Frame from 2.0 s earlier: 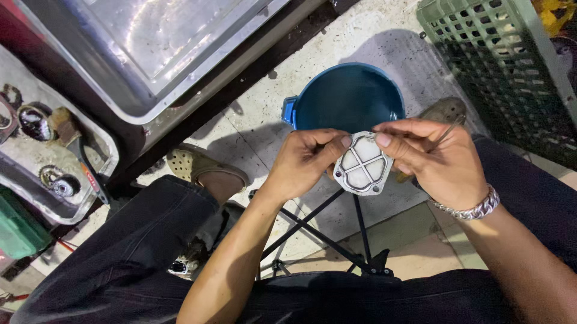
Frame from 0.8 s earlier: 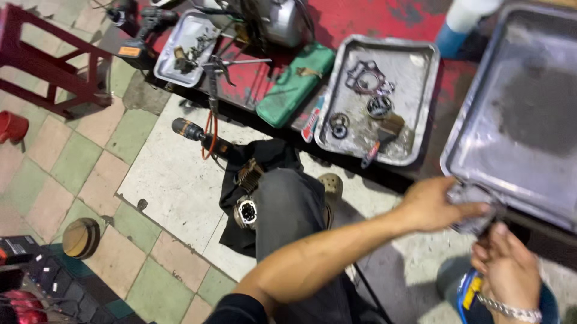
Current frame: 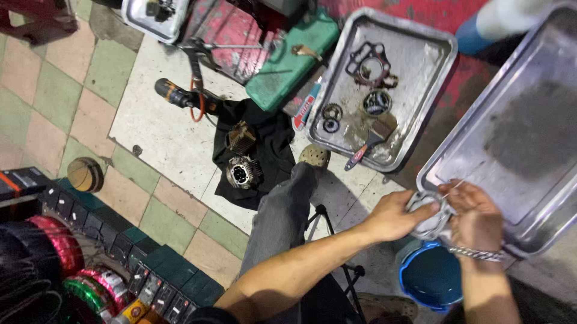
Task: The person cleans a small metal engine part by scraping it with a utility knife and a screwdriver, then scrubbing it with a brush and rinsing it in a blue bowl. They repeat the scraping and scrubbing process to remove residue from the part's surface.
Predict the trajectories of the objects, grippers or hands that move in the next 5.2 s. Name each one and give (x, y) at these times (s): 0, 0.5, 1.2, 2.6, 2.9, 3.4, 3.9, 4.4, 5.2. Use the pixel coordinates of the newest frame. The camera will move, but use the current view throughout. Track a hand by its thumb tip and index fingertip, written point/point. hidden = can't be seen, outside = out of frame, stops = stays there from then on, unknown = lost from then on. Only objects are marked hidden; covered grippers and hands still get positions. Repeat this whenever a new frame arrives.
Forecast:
small ribbed metal engine cover: (429, 214) (343, 211) (250, 161) (378, 186) (387, 137) (405, 175) (456, 274) (453, 275) (441, 270)
teal and red utility knife: (307, 103) (307, 103) (319, 85) outside (480, 322) (474, 322) outside (472, 323) outside
yellow-handled screwdriver: (446, 195) (340, 168) (218, 106) (405, 225) (414, 158) (479, 197) stops
left hand: (434, 211)/(425, 210) (345, 203)/(349, 199) (246, 151)/(254, 151) (389, 187)/(386, 175) (398, 133)/(391, 126) (419, 174)/(416, 164) (464, 286)/(480, 259) (462, 288)/(466, 258) (453, 282)/(451, 256)
right hand: (457, 198)/(454, 186) (371, 172)/(371, 165) (299, 110)/(315, 98) (498, 322)/(503, 312) (478, 301)/(477, 290) (464, 299)/(472, 281) (448, 300)/(461, 291) (440, 298)/(451, 287) (444, 300)/(462, 287)

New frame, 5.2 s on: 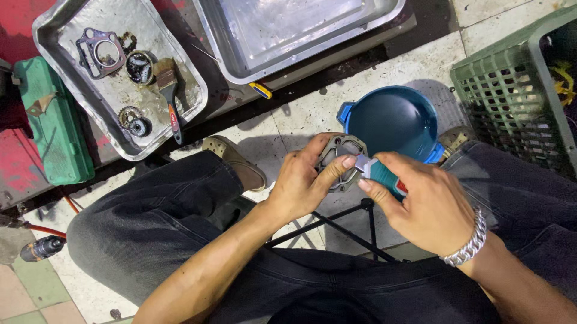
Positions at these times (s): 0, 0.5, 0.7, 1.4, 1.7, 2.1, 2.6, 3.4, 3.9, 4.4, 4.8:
small ribbed metal engine cover: (341, 162) (338, 171) (337, 175) (333, 175) (327, 171) (323, 171) (316, 161) stops
teal and red utility knife: (386, 176) (395, 167) (397, 162) (380, 154) (376, 155) (380, 147) (377, 177) (361, 166) (377, 177) (367, 170) (360, 167)
left hand: (352, 162)/(344, 142) (352, 165)/(348, 161) (351, 165)/(344, 166) (351, 184)/(346, 164) (345, 179)/(341, 159) (337, 178)/(332, 160) (330, 163)/(320, 147) (329, 166)/(325, 151) stops
right hand: (362, 184)/(378, 158) (372, 183)/(382, 148) (378, 182)/(383, 143) (356, 171)/(358, 161) (351, 161)/(355, 151) (358, 154)/(362, 155) (357, 175)/(364, 161) (357, 172)/(358, 154) stops

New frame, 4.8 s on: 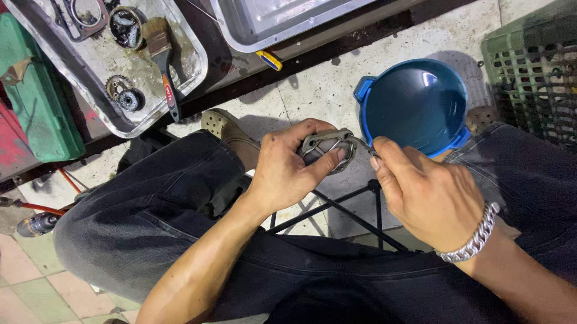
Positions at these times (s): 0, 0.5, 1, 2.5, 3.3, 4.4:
small ribbed metal engine cover: (327, 152) (327, 151) (324, 152) (295, 162) (291, 151) (329, 124)
teal and red utility knife: (378, 158) (401, 168) (400, 197) (333, 162) (219, 1) (219, 1)
yellow-handled screwdriver: (241, 40) (241, 40) (241, 40) (241, 40) (241, 40) (398, 181)
left hand: (341, 154)/(336, 137) (341, 151)/(336, 134) (324, 136)/(326, 129) (300, 160)/(288, 150) (293, 158)/(281, 153) (340, 114)/(323, 86)
right hand: (376, 165)/(379, 141) (373, 162)/(376, 144) (360, 164)/(348, 128) (328, 131)/(338, 103) (286, 88)/(294, 49) (389, 180)/(374, 146)

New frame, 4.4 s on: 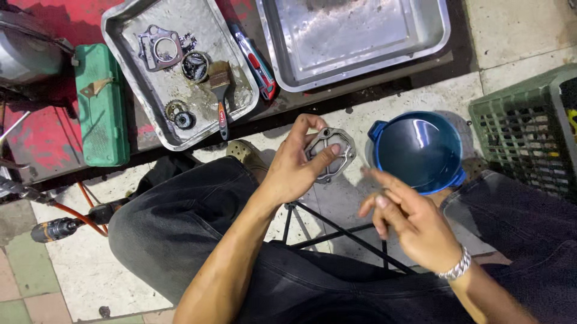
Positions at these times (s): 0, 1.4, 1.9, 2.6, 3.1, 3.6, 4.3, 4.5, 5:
small ribbed metal engine cover: (330, 154) (349, 155) (353, 154) (349, 156) (346, 151) (325, 144) (295, 144) (274, 139) (271, 142)
teal and red utility knife: (255, 63) (255, 63) (255, 63) (255, 63) (255, 63) (255, 63) (255, 63) (255, 63) (248, 77)
yellow-handled screwdriver: (383, 193) (367, 177) (367, 179) (360, 183) (336, 213) (352, 113) (346, 24) stops
left hand: (339, 147)/(325, 126) (357, 156)/(356, 133) (357, 156)/(357, 131) (351, 152)/(348, 136) (344, 136)/(338, 138) (327, 140)/(322, 129) (294, 138)/(292, 129) (270, 137)/(266, 123) (269, 141)/(267, 130)
right hand: (377, 200)/(365, 174) (387, 206)/(367, 205) (388, 202)/(366, 210) (375, 207)/(360, 208) (342, 199)/(332, 193) (372, 136)/(367, 114) (279, 61)/(274, 48) (268, 56)/(265, 44) (275, 64)/(277, 57)

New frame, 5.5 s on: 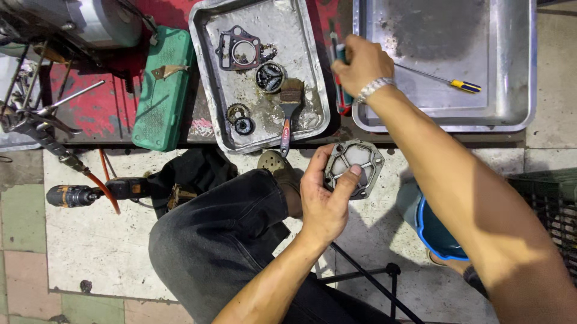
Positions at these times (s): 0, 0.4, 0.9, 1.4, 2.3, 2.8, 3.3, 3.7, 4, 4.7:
small ribbed metal engine cover: (352, 169) (386, 184) (411, 208) (410, 208) (423, 207) (408, 209) (402, 213) (402, 221) stops
teal and red utility knife: (341, 76) (481, 244) (499, 263) (483, 254) (477, 257) (487, 260) (481, 248) (479, 246) (481, 246) (472, 245)
left hand: (357, 168)/(349, 148) (396, 188)/(387, 163) (421, 213)/(419, 186) (410, 207)/(415, 185) (416, 220)/(429, 176) (413, 211)/(424, 183) (409, 201)/(418, 196) (409, 206)/(410, 201) (403, 192)/(403, 200) (406, 203)/(416, 200)
right hand: (338, 64)/(346, 60) (452, 201)/(445, 180) (437, 235)/(446, 209) (428, 230)/(444, 198) (428, 231)/(434, 197) (437, 240)/(442, 206) (419, 223)/(422, 217) (420, 231)/(428, 219) (424, 227)/(430, 218) (420, 231)/(428, 223)

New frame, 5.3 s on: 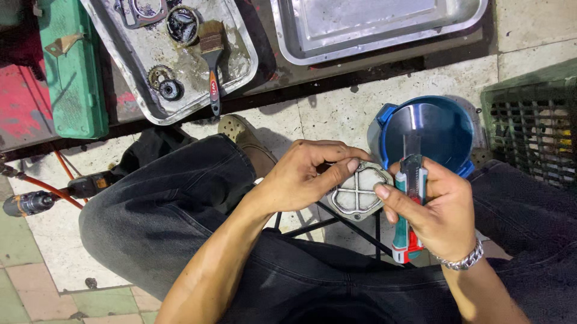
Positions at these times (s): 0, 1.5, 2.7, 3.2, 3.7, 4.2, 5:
small ribbed metal engine cover: (359, 190) (347, 164) (344, 164) (342, 166) (336, 173) (327, 182) (319, 194)
teal and red utility knife: (409, 202) (407, 178) (389, 189) (392, 193) (398, 198) (401, 204) (402, 213)
left hand: (357, 165)/(367, 159) (357, 164)/(356, 147) (355, 166)/(345, 145) (350, 168)/(343, 149) (347, 178)/(340, 157) (340, 191)/(335, 168) (331, 204)/(335, 182)
right hand: (380, 191)/(387, 179) (396, 166)/(393, 144) (363, 183)/(372, 145) (367, 189)/(369, 150) (365, 188)/(361, 158) (364, 200)/(356, 167) (360, 210)/(345, 177)

